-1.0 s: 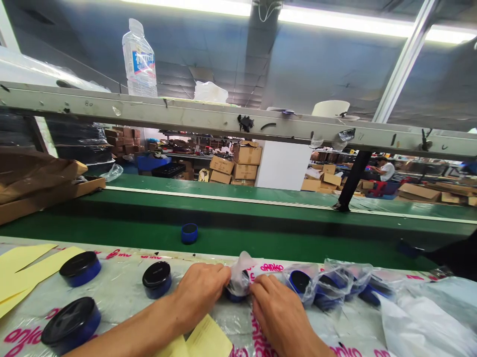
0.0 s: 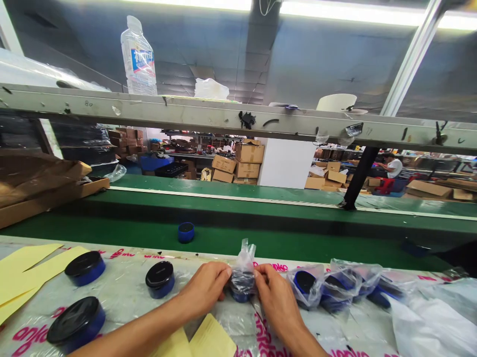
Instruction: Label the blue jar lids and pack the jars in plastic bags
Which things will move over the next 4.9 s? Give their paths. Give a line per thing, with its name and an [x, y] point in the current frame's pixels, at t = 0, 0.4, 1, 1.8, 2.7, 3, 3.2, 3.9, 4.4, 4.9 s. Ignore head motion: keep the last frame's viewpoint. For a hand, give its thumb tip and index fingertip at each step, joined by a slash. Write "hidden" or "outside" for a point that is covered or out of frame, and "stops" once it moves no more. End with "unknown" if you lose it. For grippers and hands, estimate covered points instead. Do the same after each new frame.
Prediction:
blue jar with black lid: [241, 286] [243, 284] [242, 280] [248, 285] [254, 272] [254, 288] [253, 288] [266, 287] [271, 295] [267, 290]
clear plastic bag: [243, 272] [244, 268] [244, 268] [250, 269] [256, 279] [256, 287] [254, 279] [265, 286] [273, 290] [265, 286]
blue jar with black lid: [186, 232] [186, 232] [186, 232] [186, 232] [186, 232] [186, 232] [186, 232] [186, 232] [186, 232] [155, 226]
left hand: [234, 270]/[232, 289] [235, 299]/[232, 293] [246, 293]/[244, 290] unknown
right hand: [256, 270]/[251, 277] [246, 297]/[248, 277] [247, 293]/[244, 280] [262, 274]/[262, 292] [273, 266]/[268, 265] [282, 282]/[270, 272] [263, 281]/[267, 271] [291, 271]/[282, 273] [283, 287]/[274, 260] [274, 295]/[272, 296]

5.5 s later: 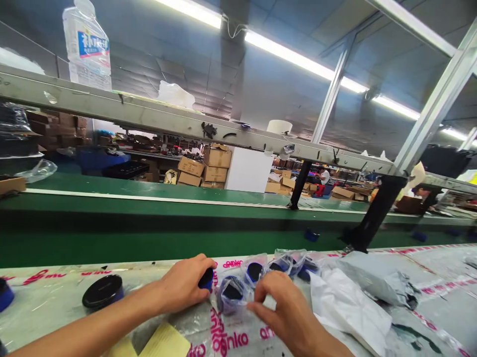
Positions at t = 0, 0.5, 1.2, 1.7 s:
blue jar with black lid: [232, 295] [242, 284] [235, 300] [237, 293]
clear plastic bag: [233, 294] [246, 280] [238, 297] [239, 290]
blue jar with black lid: [206, 279] [201, 271] stops
blue jar in clear bag: [255, 273] [259, 272] [262, 288] [258, 300]
left hand: [204, 293]/[216, 270] [238, 303]/[241, 306] [232, 277]/[233, 289] [231, 297]/[233, 295]
right hand: [255, 304]/[259, 304] [262, 279]/[257, 284] [262, 271]/[261, 282] [234, 314]/[238, 281]

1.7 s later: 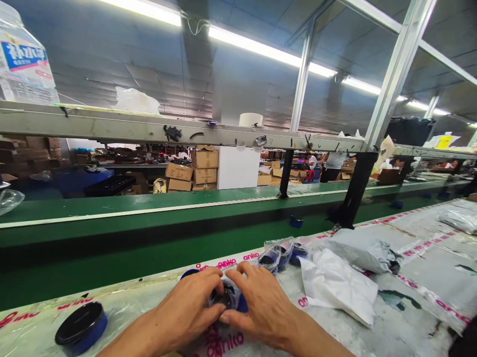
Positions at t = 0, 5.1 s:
left hand: [220, 302]/[223, 299] [289, 306]/[290, 267]
right hand: [225, 317]/[227, 283] [323, 263]/[313, 240]

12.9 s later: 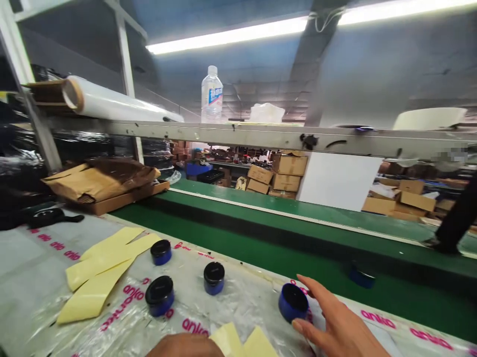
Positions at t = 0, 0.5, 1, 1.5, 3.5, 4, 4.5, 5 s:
blue jar with black lid: [293, 302] [289, 298] [288, 317] [299, 319] [372, 338] [377, 338] [362, 346] [362, 346]
blue jar with black lid: [362, 275] [362, 275] [362, 275] [362, 275] [362, 275] [362, 275] [362, 275] [236, 278]
blue jar with black lid: hidden hidden hidden hidden [464, 280] [427, 283] outside hidden
right hand: [302, 320]/[297, 280] [288, 294]/[288, 288] [282, 282]/[263, 301] [301, 348]/[293, 293] [361, 240]/[364, 234] [418, 294]/[412, 271] [354, 324]/[342, 293] [236, 287]/[234, 262]

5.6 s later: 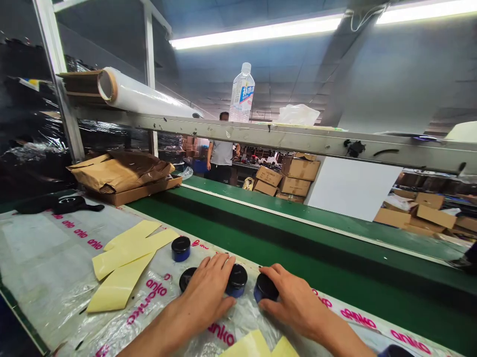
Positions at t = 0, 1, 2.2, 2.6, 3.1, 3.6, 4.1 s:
yellow label sheet: [248, 346] outside outside outside outside outside outside
left hand: [226, 297]/[235, 261] [256, 340]/[256, 315] [277, 356]/[275, 332] [278, 356]/[278, 336] outside/[270, 332] [270, 309]/[275, 280] [305, 325]/[309, 330]
right hand: [269, 301]/[261, 276] outside/[260, 335] [278, 355]/[269, 351] outside [284, 345]/outside [299, 309]/[289, 312] [312, 312]/[307, 325]

